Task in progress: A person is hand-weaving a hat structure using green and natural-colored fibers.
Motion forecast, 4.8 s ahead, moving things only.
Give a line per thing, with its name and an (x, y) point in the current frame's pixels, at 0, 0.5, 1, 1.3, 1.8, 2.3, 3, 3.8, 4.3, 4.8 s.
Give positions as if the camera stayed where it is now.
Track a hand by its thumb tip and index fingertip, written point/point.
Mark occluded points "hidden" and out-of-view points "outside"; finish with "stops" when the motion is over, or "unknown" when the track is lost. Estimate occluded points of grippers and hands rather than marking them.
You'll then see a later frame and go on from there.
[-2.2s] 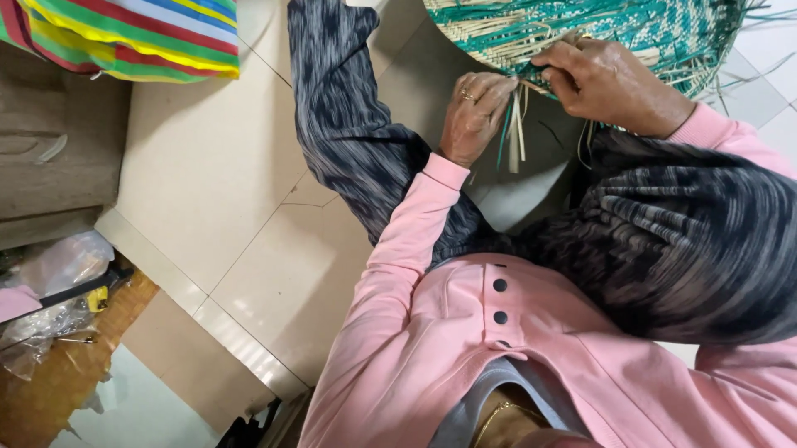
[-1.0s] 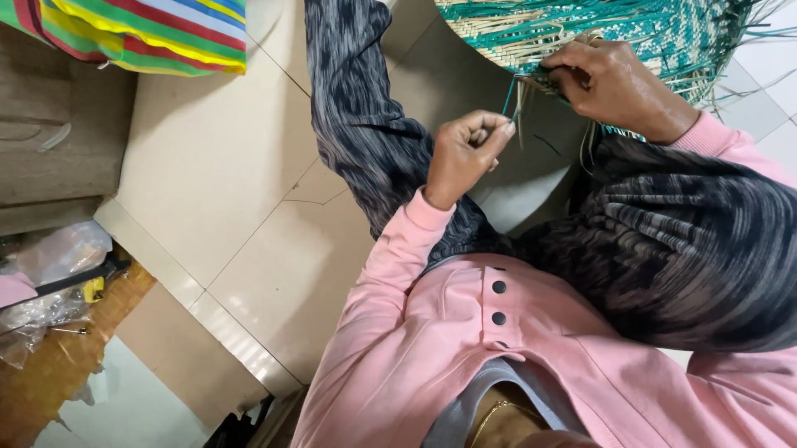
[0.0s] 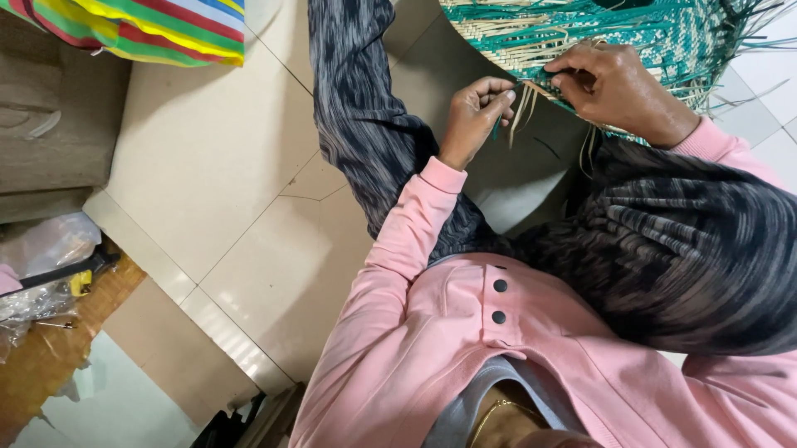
green and natural woven straw hat: (600, 27) (599, 31) (599, 31) (599, 32) (599, 31) (593, 33) (589, 25) (591, 31) (588, 34) (584, 32)
left hand: (510, 97)/(514, 92) (510, 95)/(513, 91) (513, 95)/(514, 93) (528, 96)/(519, 80) (506, 78)/(506, 90) (500, 72)/(511, 88) (500, 72)/(513, 90) (517, 92)/(520, 105) (520, 99)/(522, 106) (505, 92)/(511, 99)
right hand: (563, 79)/(551, 70) (561, 82)/(550, 72) (559, 83)/(552, 74) (555, 83)/(562, 81) (588, 83)/(550, 81) (642, 84)/(592, 66) (721, 47)/(683, 31) (706, 42)/(670, 34) (713, 43)/(687, 35) (724, 67)/(694, 52)

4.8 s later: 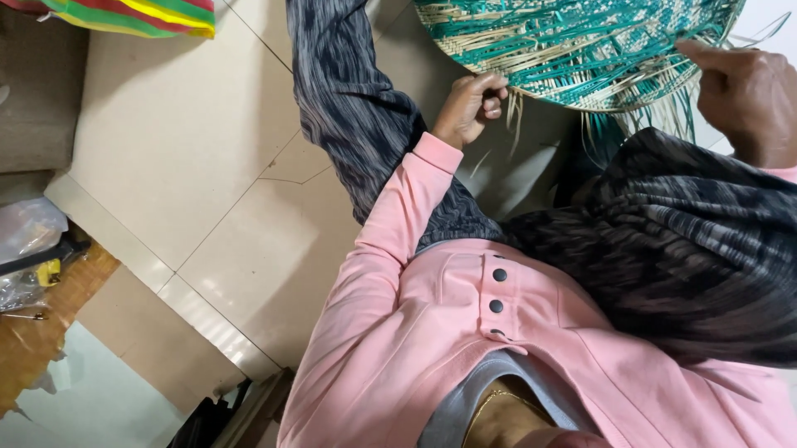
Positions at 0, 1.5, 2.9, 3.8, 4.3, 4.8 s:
green and natural woven straw hat: (580, 20) outside outside outside (611, 12) (614, 23)
left hand: (499, 80)/(504, 88) (497, 43)/(501, 52) (530, 65)/(525, 62) (520, 45)/(523, 43) (517, 41)/(518, 50) (532, 51)/(526, 59)
right hand: (716, 61)/(687, 44) (662, 104)/(638, 94) (508, 97)/(494, 105) (551, 53)/(532, 33) (577, 67)/(547, 57) (587, 75)/(554, 66)

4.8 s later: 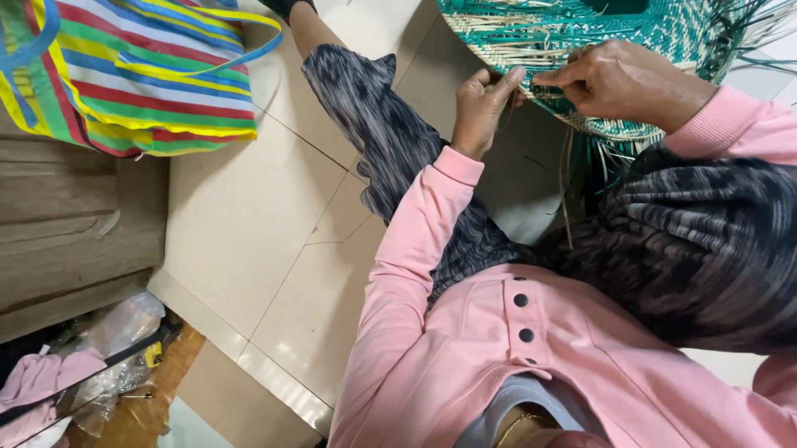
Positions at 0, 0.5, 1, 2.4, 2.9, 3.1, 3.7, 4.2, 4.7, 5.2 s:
left hand: (516, 74)/(514, 81) (515, 69)/(517, 78) (513, 66)/(519, 84) (512, 90)/(521, 68) (502, 93)/(506, 83) (512, 95)/(513, 94) (513, 93)/(513, 91) (520, 82)/(508, 88) (498, 74)/(490, 90) (495, 71)/(497, 90)
right hand: (574, 81)/(540, 81) (560, 74)/(536, 74) (578, 68)/(542, 67) (561, 75)/(557, 74) (563, 77)/(554, 78) (560, 77)/(553, 77) (558, 80)/(550, 79) (544, 86)/(544, 78) (571, 76)/(537, 76) (632, 73)/(570, 70)

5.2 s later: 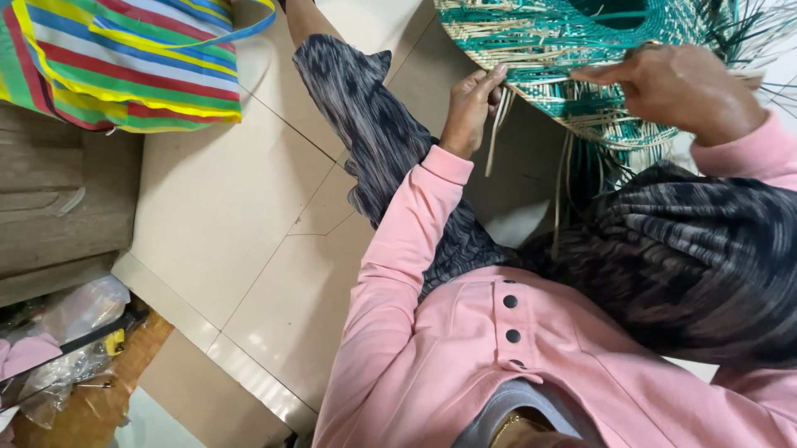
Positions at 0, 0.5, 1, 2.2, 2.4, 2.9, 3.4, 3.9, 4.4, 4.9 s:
left hand: (502, 70)/(503, 89) (516, 85)/(512, 89) (516, 83)/(510, 87) (517, 84)/(512, 89) (520, 87)/(518, 86) (522, 82)/(523, 87) (514, 75)/(520, 92) (518, 80)/(520, 89) (516, 86)/(517, 84) (523, 81)/(527, 88)
right hand: (637, 82)/(576, 75) (593, 61)/(566, 54) (577, 90)/(541, 87) (577, 86)/(541, 90) (571, 83)/(540, 82) (566, 85)/(545, 82) (590, 86)/(545, 82) (569, 82)/(546, 78) (572, 86)/(550, 79) (561, 80)/(558, 84)

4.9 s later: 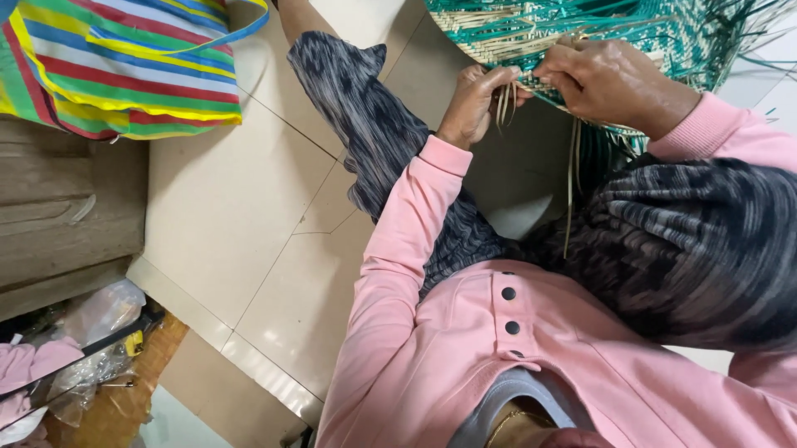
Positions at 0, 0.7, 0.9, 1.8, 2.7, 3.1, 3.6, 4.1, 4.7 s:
green and natural woven straw hat: (585, 25) (591, 18) (593, 22) (593, 23) (591, 16) (592, 23) (585, 30) (579, 36) (575, 41)
left hand: (513, 72)/(518, 80) (512, 84)/(515, 71) (511, 97)/(511, 82) (514, 91)/(515, 91) (510, 90)/(509, 69) (515, 89)/(505, 93) (510, 90)/(491, 97) (494, 78)/(504, 89) (486, 77)/(495, 90)
right hand: (551, 70)/(548, 74) (559, 71)/(555, 71) (560, 71)/(556, 72) (560, 79)/(552, 76) (552, 78)/(549, 73) (545, 86)/(543, 78) (564, 83)/(536, 82) (591, 84)/(536, 87) (654, 74)/(599, 72)

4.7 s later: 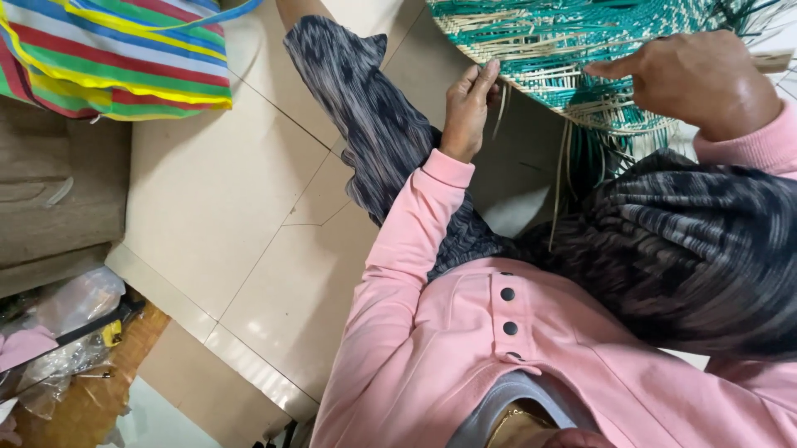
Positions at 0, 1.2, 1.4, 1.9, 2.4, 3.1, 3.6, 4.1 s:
left hand: (492, 65)/(500, 79) (518, 84)/(511, 77) (516, 84)/(515, 78) (508, 70)/(517, 88) (513, 74)/(518, 86) (511, 74)/(513, 78) (508, 77)/(510, 78) (508, 80)/(511, 77)
right hand: (664, 68)/(607, 64) (584, 79)/(546, 80) (571, 81)/(540, 78) (580, 67)/(548, 70) (583, 73)/(544, 70) (568, 71)/(539, 69) (566, 75)/(550, 74) (565, 77)/(552, 77)

